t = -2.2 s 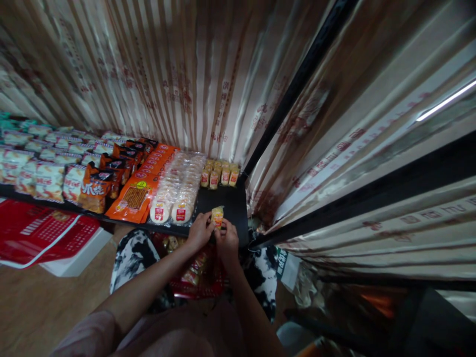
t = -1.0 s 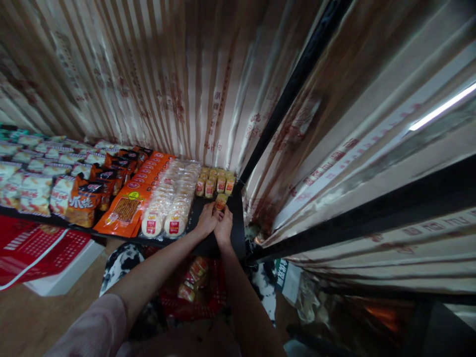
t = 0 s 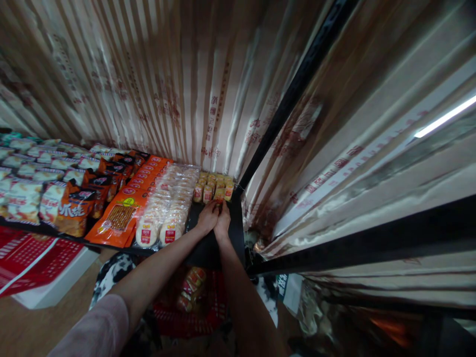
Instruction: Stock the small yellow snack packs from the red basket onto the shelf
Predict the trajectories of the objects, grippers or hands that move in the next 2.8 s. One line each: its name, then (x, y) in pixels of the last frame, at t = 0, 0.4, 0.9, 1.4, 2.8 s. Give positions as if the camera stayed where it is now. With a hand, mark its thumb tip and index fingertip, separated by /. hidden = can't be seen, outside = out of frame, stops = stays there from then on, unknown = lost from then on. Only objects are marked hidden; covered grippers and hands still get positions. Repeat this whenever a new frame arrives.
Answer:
left hand: (216, 209)/(219, 203) (217, 208)/(220, 203) (217, 208)/(223, 202) (217, 209)/(222, 203) (204, 244)/(210, 235)
right hand: (219, 209)/(222, 200) (219, 209)/(221, 199) (219, 207)/(218, 198) (218, 209)/(218, 200) (206, 241)/(205, 229)

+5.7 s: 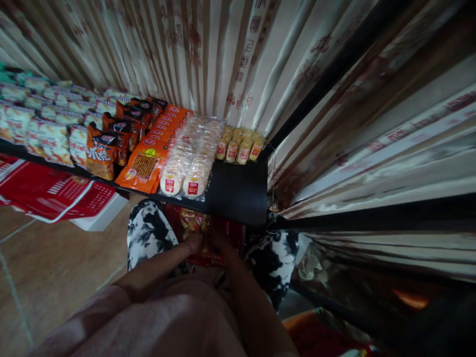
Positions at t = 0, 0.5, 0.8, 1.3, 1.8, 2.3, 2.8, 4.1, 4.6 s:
small yellow snack pack: hidden hidden hidden (204, 239) (207, 236) (210, 235) (215, 236) (218, 224) (218, 217)
left hand: (201, 244)/(204, 241) (200, 245)/(204, 245) (197, 241)/(203, 240) (199, 233)/(204, 233) (203, 226)/(208, 227) (204, 228)/(206, 230) (210, 229)/(208, 231) unknown

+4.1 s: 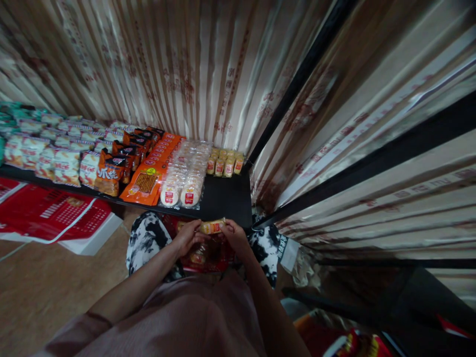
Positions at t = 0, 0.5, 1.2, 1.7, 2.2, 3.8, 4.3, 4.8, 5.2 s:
small yellow snack pack: (212, 227) (212, 221) (218, 213) (223, 205) (221, 197) hidden hidden (210, 171) (210, 171)
right hand: (220, 224)/(219, 223) (220, 224)/(219, 221) (222, 221)/(220, 221) (218, 214)/(223, 205) (220, 205)/(220, 200) unknown

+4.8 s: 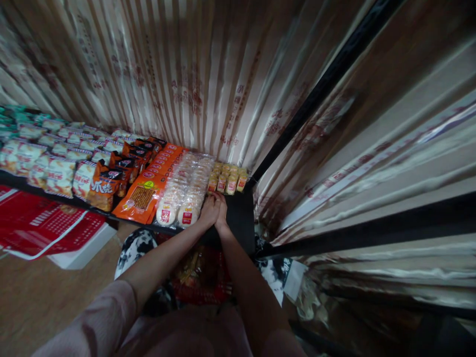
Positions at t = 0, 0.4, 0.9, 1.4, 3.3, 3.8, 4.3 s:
right hand: (215, 201)/(210, 194) (216, 206)/(211, 200) (215, 222)/(210, 213) (212, 242)/(205, 231) unknown

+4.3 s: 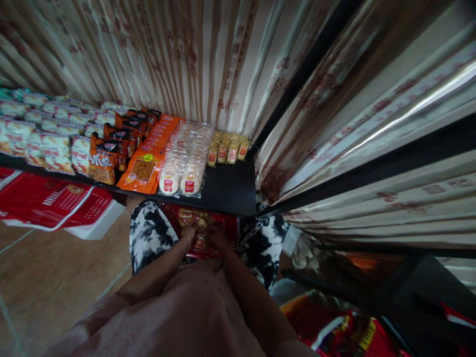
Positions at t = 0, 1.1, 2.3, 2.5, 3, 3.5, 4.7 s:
small yellow snack pack: (202, 224) (204, 227) (201, 231) (201, 232) (201, 231) (204, 230) (213, 221)
right hand: (206, 232)/(202, 232) (212, 232)/(208, 226) (210, 232)/(205, 229) (208, 233)/(206, 227) (208, 232)/(205, 232) (210, 233)/(208, 229) (217, 218)/(212, 206)

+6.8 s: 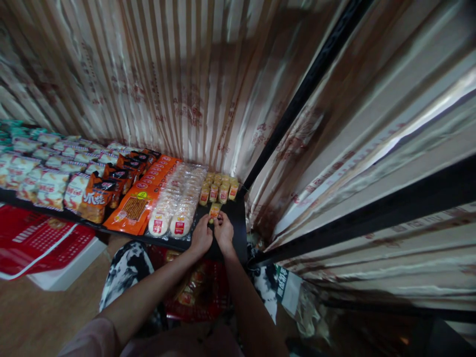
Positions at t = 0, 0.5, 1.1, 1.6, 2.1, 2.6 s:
small yellow snack pack: (214, 212) (216, 204) (214, 199) stops
left hand: (208, 230)/(212, 217) (214, 216)/(215, 209) (213, 212)/(215, 206) (214, 212)/(216, 206) (214, 215)/(217, 210) (210, 229)/(215, 227)
right hand: (217, 219)/(217, 213) (217, 211)/(218, 205) (216, 205)/(216, 200) (216, 210)/(217, 199) (216, 213)/(217, 201) (212, 228)/(207, 219)

